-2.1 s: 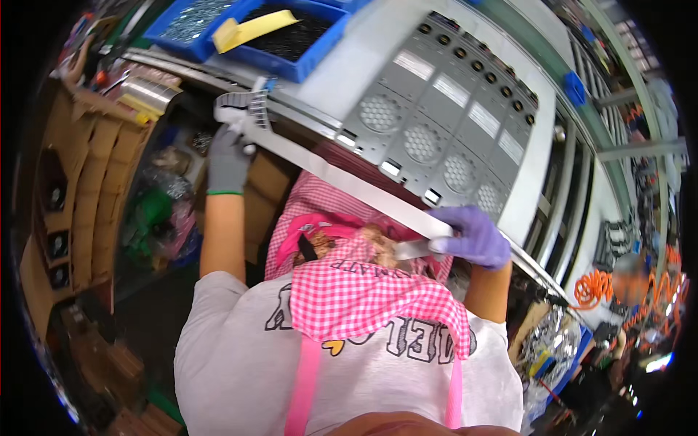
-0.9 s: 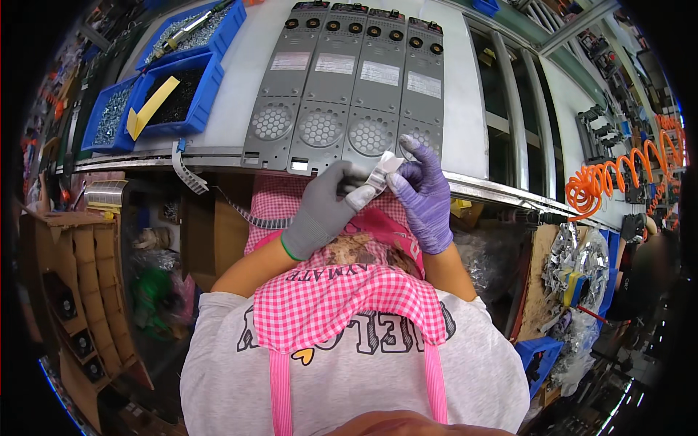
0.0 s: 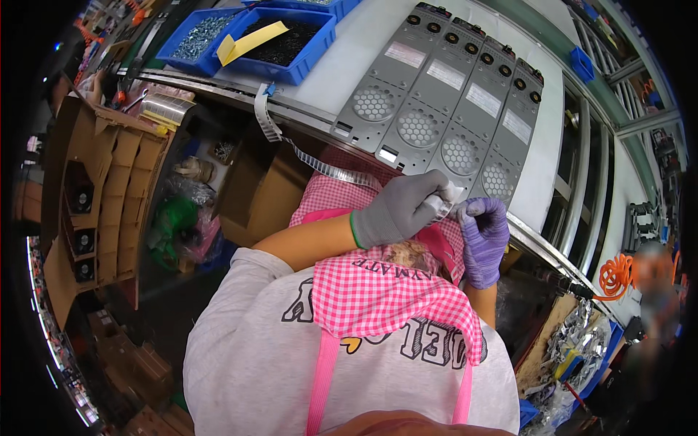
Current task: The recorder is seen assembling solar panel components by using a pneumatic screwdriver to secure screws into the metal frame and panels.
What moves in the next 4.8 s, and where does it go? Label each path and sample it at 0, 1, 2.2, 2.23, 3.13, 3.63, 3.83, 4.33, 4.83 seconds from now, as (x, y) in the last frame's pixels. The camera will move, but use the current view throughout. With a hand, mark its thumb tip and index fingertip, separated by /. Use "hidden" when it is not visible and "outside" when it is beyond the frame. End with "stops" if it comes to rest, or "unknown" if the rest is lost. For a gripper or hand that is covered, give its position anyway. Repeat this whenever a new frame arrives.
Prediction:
white barcode label strip: (333, 172) (345, 166) (347, 170) (347, 170) (347, 169) (344, 171) (336, 172) (324, 165) (324, 163)
left hand: (439, 200)/(448, 190) (442, 209)/(447, 193) (448, 229)/(447, 216) (447, 229)/(446, 216) (447, 228)/(444, 216) (454, 215)/(443, 203) (446, 211)/(433, 197) (425, 200)/(410, 189) (425, 200)/(410, 190)
right hand: (461, 211)/(474, 207) (453, 211)/(460, 199) (483, 194)/(489, 199) (483, 194)/(489, 198) (476, 193)/(487, 200) (463, 212)/(472, 199) (450, 208)/(456, 200) (445, 168)/(453, 169) (444, 167)/(453, 167)

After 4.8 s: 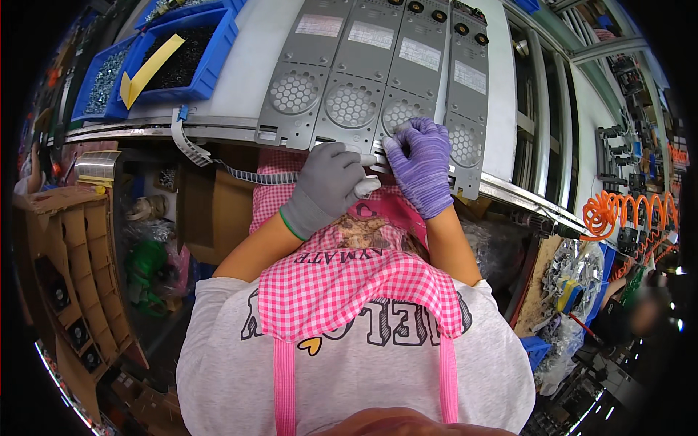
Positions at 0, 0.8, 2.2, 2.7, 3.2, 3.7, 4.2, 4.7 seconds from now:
white barcode label strip: (260, 178) (254, 177) (241, 177) (240, 177) (229, 178) (227, 176) (230, 176) (219, 181)
left hand: (379, 184)/(360, 177) (366, 171)/(357, 164) (331, 167)/(324, 162) (323, 161)/(319, 160) (299, 154)/(286, 152) (298, 155)/(287, 153) (300, 156)/(289, 154) (177, 158)/(175, 149)
right hand: (390, 139)/(400, 136) (370, 174)/(374, 160) (336, 126)/(350, 123) (328, 165)/(333, 149) (306, 143)/(318, 135) (280, 112)/(292, 109) (279, 111)/(296, 106) (424, 131)/(437, 134)

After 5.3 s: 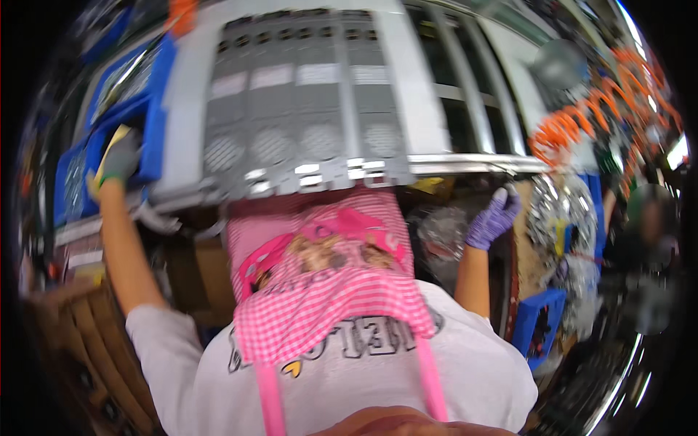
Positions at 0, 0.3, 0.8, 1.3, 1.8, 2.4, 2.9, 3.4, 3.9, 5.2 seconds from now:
pneumatic screwdriver: (504, 183) (506, 180) (508, 172) (495, 160) (488, 173) (490, 181) (490, 150) (481, 138) (480, 146) (423, 134)
left hand: (143, 143)/(137, 135) (134, 142)/(131, 139) (103, 133)/(111, 123) (285, 154)/(283, 143) (375, 200)/(367, 188) (381, 199)/(377, 188) (383, 170)/(380, 163) (380, 170)/(379, 163) (384, 174)/(377, 165) (338, 191)/(327, 162)
right hand: (500, 186)/(508, 184) (493, 172)/(519, 174) (499, 161)/(516, 161) (524, 151)/(505, 123) (521, 190)/(509, 139) (504, 210)/(501, 154) (497, 149)/(494, 114) (469, 140)/(465, 111) (487, 154)/(475, 114) (417, 139)/(411, 96)

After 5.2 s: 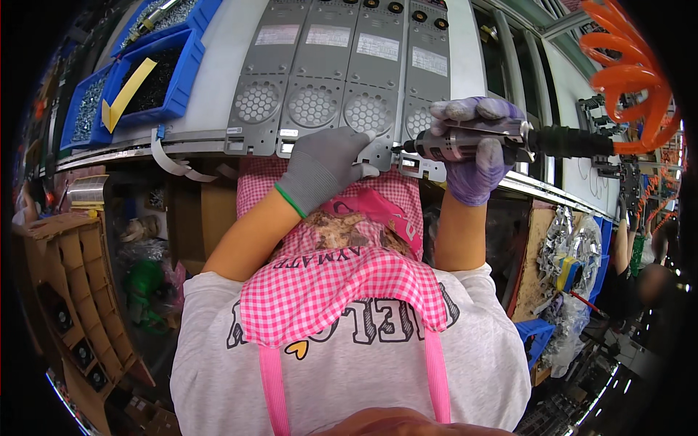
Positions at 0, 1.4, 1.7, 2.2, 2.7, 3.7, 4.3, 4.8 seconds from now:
pneumatic screwdriver: (493, 142) (457, 114) (455, 111) (486, 116) (457, 136) (435, 143) (404, 86) (383, 81)
left hand: (374, 170)/(369, 137) (378, 170)/(371, 136) (376, 169)/(371, 134) (298, 122)/(312, 115) (316, 141)/(337, 144) (308, 142)/(332, 163) (324, 164)/(317, 141) (325, 162)/(317, 141)
right hand: (489, 145)/(490, 99) (410, 127)/(413, 107) (409, 127)/(411, 103) (454, 133)/(460, 81) (445, 154)/(462, 91) (407, 165)/(422, 99) (359, 90)/(371, 58) (332, 100)/(340, 77)

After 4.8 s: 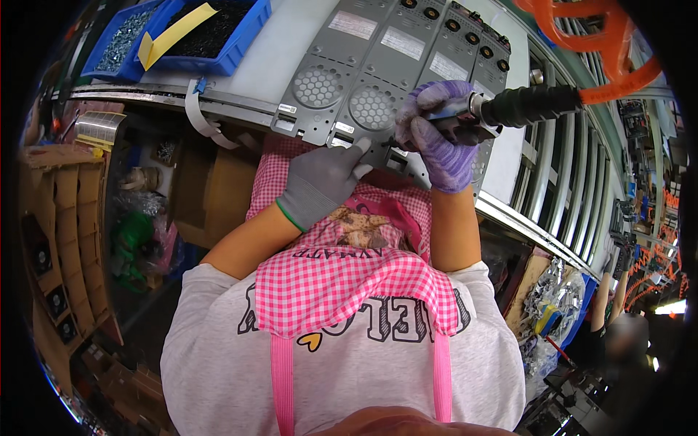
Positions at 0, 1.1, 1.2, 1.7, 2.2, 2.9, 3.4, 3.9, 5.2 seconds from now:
long gray vented panel: (489, 80) (489, 80) (489, 80) (489, 80) (489, 80) (489, 80) (489, 80) (489, 80) (515, 117)
long gray vented panel: (447, 75) (447, 75) (447, 75) (447, 75) (447, 75) (447, 75) (447, 75) (447, 75) (479, 101)
pneumatic screwdriver: (467, 117) (500, 192) (494, 190) (481, 191) (414, 91) (365, 58) (515, 165) (541, 244) (537, 249)
left hand: (368, 166)/(366, 142) (336, 160)/(354, 158) (335, 158)/(353, 162) (336, 155)/(358, 161) (320, 152)/(304, 114) (318, 146)/(307, 116) (262, 41)/(250, 15) (436, 204)/(472, 180) (407, 185)/(431, 147)
right hand: (414, 116)/(427, 97) (470, 198)/(494, 137) (472, 200)/(493, 141) (456, 209)/(477, 143) (369, 83)/(386, 47) (328, 72)/(337, 47) (525, 164)/(523, 115) (533, 228)/(543, 230) (475, 110)/(494, 90)

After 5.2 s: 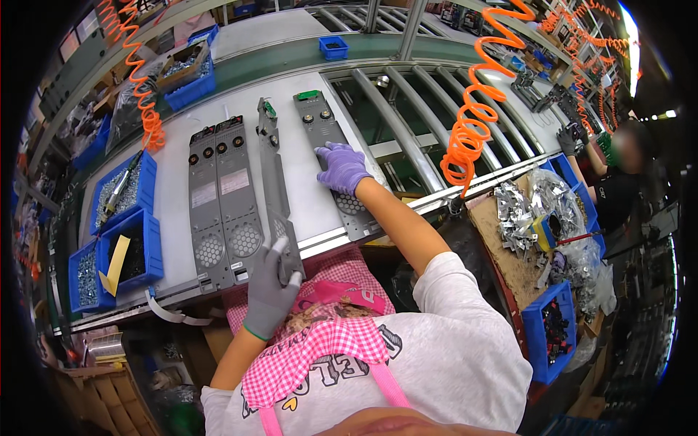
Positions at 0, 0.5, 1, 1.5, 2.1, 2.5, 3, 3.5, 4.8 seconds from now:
long gray vented panel: (332, 153) (331, 151) (335, 142) (328, 143) (302, 117) (265, 139) (255, 136) stops
long gray vented panel: (275, 183) (287, 175) (306, 168) (299, 172) (290, 151) (288, 165) (264, 160) stops
long gray vented panel: (237, 199) (240, 198) (241, 196) (259, 194) (270, 178) (276, 205) (274, 190) stops
long gray vented panel: (205, 210) (205, 210) (205, 210) (203, 211) (255, 221) (277, 236) (287, 221) (288, 219) (277, 235)
bunch of shiny metal brackets: hidden hidden hidden hidden hidden hidden hidden (515, 234) (274, 137)
left hand: (294, 270)/(280, 236) (278, 266)/(265, 232) (279, 276)/(239, 242) (225, 223)/(205, 204) (298, 253)/(293, 238) (325, 250)/(320, 242) (314, 244)/(311, 233) (315, 242)/(310, 230) (180, 255)/(173, 246)
right hand: (318, 172)/(321, 144) (294, 156)/(295, 135) (310, 141)/(305, 134) (266, 161)/(275, 132) (273, 158)/(260, 137) (256, 187)/(237, 180) (455, 239)/(455, 234) (509, 244)/(519, 234) (268, 136)/(271, 131)

